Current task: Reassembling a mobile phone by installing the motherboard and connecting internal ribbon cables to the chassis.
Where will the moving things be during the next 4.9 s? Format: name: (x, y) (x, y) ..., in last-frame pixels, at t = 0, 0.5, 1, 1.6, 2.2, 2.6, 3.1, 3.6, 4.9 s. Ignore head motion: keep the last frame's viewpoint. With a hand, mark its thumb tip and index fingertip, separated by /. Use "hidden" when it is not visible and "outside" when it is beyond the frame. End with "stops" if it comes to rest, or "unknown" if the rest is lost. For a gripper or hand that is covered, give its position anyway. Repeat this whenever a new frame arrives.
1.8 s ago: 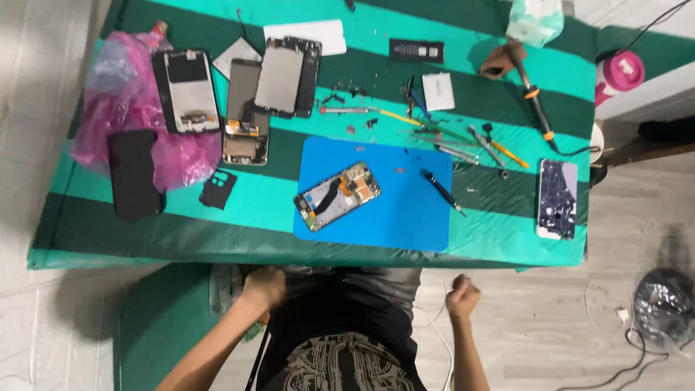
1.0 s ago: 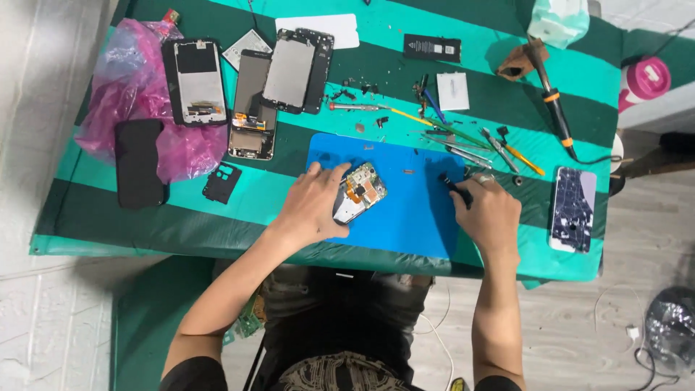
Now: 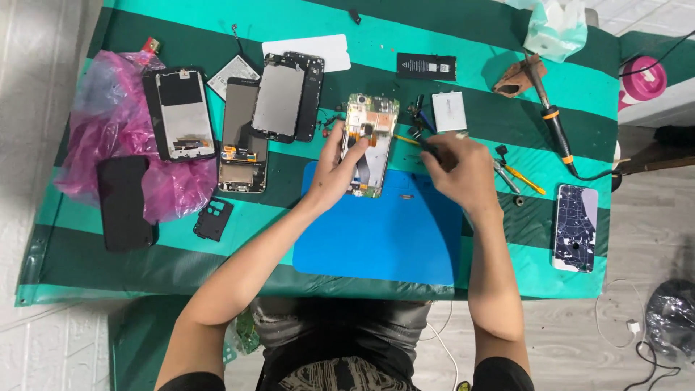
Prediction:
opened phone chassis with motherboard: (368, 146) (354, 144) (347, 143) (342, 139) (350, 149) (368, 161) (369, 163) (370, 164) (357, 157)
black precision screwdriver: (432, 151) (436, 145) (400, 146) (403, 144) (409, 144) stops
left hand: (366, 140)/(342, 122) (355, 127)/(335, 109) (346, 126)/(345, 117) (340, 118)/(339, 120) (353, 133)/(325, 118) (370, 151)/(355, 127) (376, 156)/(362, 129) (390, 155)/(356, 128) (374, 154)/(347, 122)
right hand: (425, 156)/(427, 144) (435, 145)/(428, 137) (421, 149)/(411, 144) (415, 161)/(413, 158) (423, 142)/(421, 144) (406, 154)/(407, 154) (418, 153)/(409, 154) (422, 151)/(409, 153) (411, 157)/(405, 153)

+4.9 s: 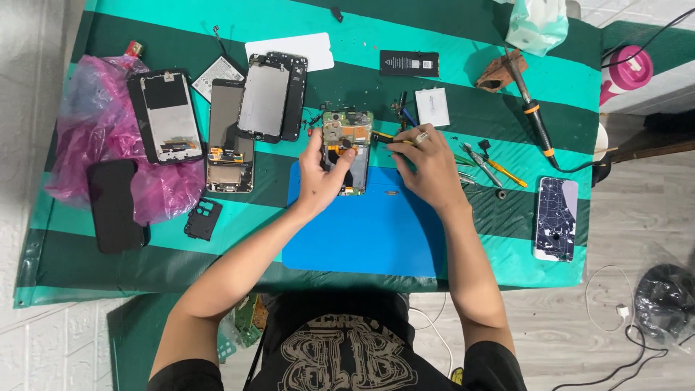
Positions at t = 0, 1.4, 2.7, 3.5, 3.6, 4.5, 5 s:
opened phone chassis with motherboard: (346, 152) (297, 122) (293, 121) (307, 127) (311, 130) (317, 133) (317, 133)
left hand: (359, 151)/(332, 120) (312, 101)/(265, 89) (292, 111)/(263, 91) (321, 112)/(281, 94) (326, 114)/(285, 95) (337, 119)/(295, 98) (336, 122)/(295, 99)
right hand: (394, 153)/(389, 150) (402, 178)/(398, 168) (400, 176)/(405, 172) (400, 174)/(404, 172) (400, 175)/(404, 173) (398, 180)/(403, 178) (400, 183)/(402, 178)

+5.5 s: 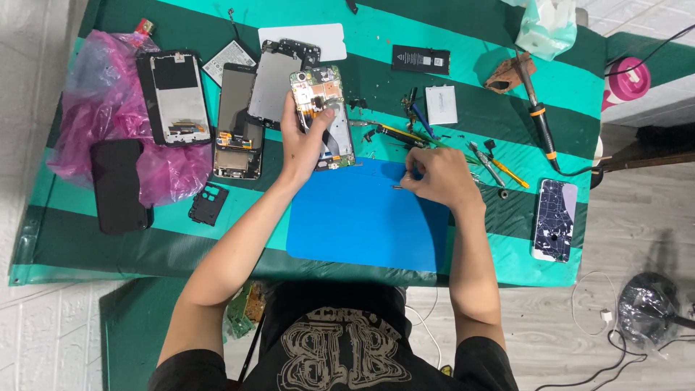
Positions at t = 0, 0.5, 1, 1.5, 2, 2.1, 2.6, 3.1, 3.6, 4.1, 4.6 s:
opened phone chassis with motherboard: (323, 117) (320, 118) (327, 119) (330, 118) (332, 120) stops
left hand: (336, 103)/(297, 81) (322, 106)/(307, 88) (340, 109)/(296, 86) (345, 108)/(301, 83) (349, 110)/(305, 85) unknown
right hand: (408, 175)/(411, 173) (408, 173)/(411, 171) (410, 168)/(403, 158) (411, 172)/(405, 166) (414, 170)/(409, 167) (413, 172)/(409, 168) (409, 173)/(410, 169) (411, 178)/(412, 174) (414, 166)/(412, 166) (407, 176)/(417, 174) (412, 178)/(417, 178)

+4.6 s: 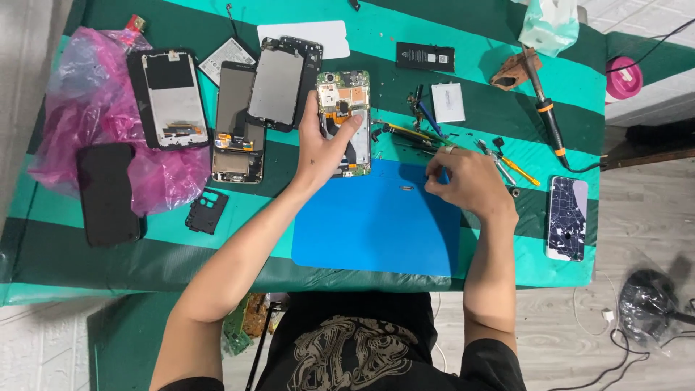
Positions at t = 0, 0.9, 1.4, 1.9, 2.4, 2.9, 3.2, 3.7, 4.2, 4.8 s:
opened phone chassis with motherboard: (344, 123) (342, 122) (340, 121) (353, 128) (328, 113) (328, 112) (362, 118) (390, 105) stops
left hand: (360, 117)/(316, 91) (360, 113)/(314, 86) (356, 113)/(309, 89) (351, 118)/(322, 95) (323, 96)/(300, 78) (316, 96)/(314, 77) (363, 149)/(330, 81) (393, 163)/(356, 83) (395, 159)/(359, 82) (393, 164)/(358, 89)
right hand: (425, 178)/(430, 178) (418, 171)/(428, 169) (418, 177)/(422, 177) (374, 179)/(376, 168) (409, 158)/(412, 158) (429, 155)/(418, 155) (402, 167)/(399, 136) (396, 165)/(400, 141) (396, 168)/(404, 143) (396, 169)/(400, 147)

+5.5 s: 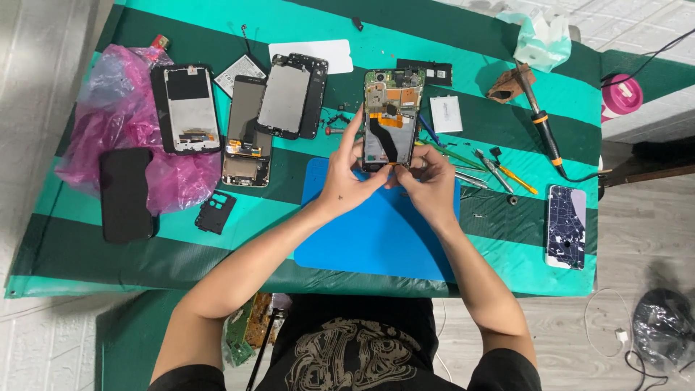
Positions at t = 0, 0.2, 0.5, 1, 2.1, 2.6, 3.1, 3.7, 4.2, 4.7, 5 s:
opened phone chassis with motherboard: (391, 121) (391, 120) (391, 121) (390, 122) (326, 75) (210, 48) (250, 55) (262, 55) stops
left hand: (389, 168)/(361, 106) (389, 168)/(362, 105) (388, 167)/(361, 106) (386, 166)/(361, 108) (350, 123)/(300, 76) (260, 82)/(189, 68) (291, 93)/(226, 69) (300, 97)/(235, 64) stops
right hand: (395, 168)/(397, 156) (394, 169)/(394, 158) (395, 170)/(397, 159) (394, 172)/(396, 161) (404, 157)/(401, 146) (403, 156)/(402, 144) (375, 156)/(381, 162) (379, 165)/(387, 159) (378, 160)/(383, 157) (341, 156)/(347, 151) (346, 155)/(352, 152)

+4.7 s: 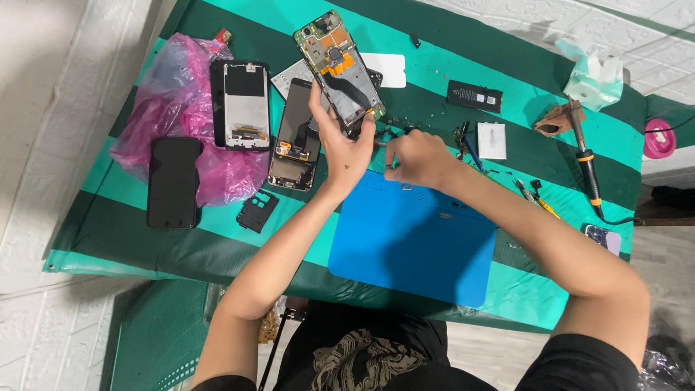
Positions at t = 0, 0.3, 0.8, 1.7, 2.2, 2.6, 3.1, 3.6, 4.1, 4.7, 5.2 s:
opened phone chassis with motherboard: (340, 72) (340, 73) (340, 76) (343, 76) (378, 89) (437, 126) (456, 143) (459, 143) (461, 148) stops
thin white antenna cable: hidden hidden hidden hidden (460, 180) (475, 200) (480, 189) (477, 188) (470, 193) stops
left hand: (365, 116)/(311, 76) (366, 117)/(310, 75) (367, 118)/(312, 76) (373, 118)/(325, 81) (392, 136)/(351, 85) (427, 172)/(417, 110) (440, 192)/(434, 128) (442, 193)/(433, 129) (447, 205)/(439, 135) stops
right hand: (387, 171)/(392, 167) (388, 170)/(395, 167) (397, 168)/(402, 166) (397, 175)/(405, 165) (458, 177)/(453, 176) (492, 182)/(495, 178) (485, 188)/(501, 167) (485, 192)/(539, 142) (476, 192)/(513, 147) (472, 194)/(516, 154) (475, 194)/(515, 154)

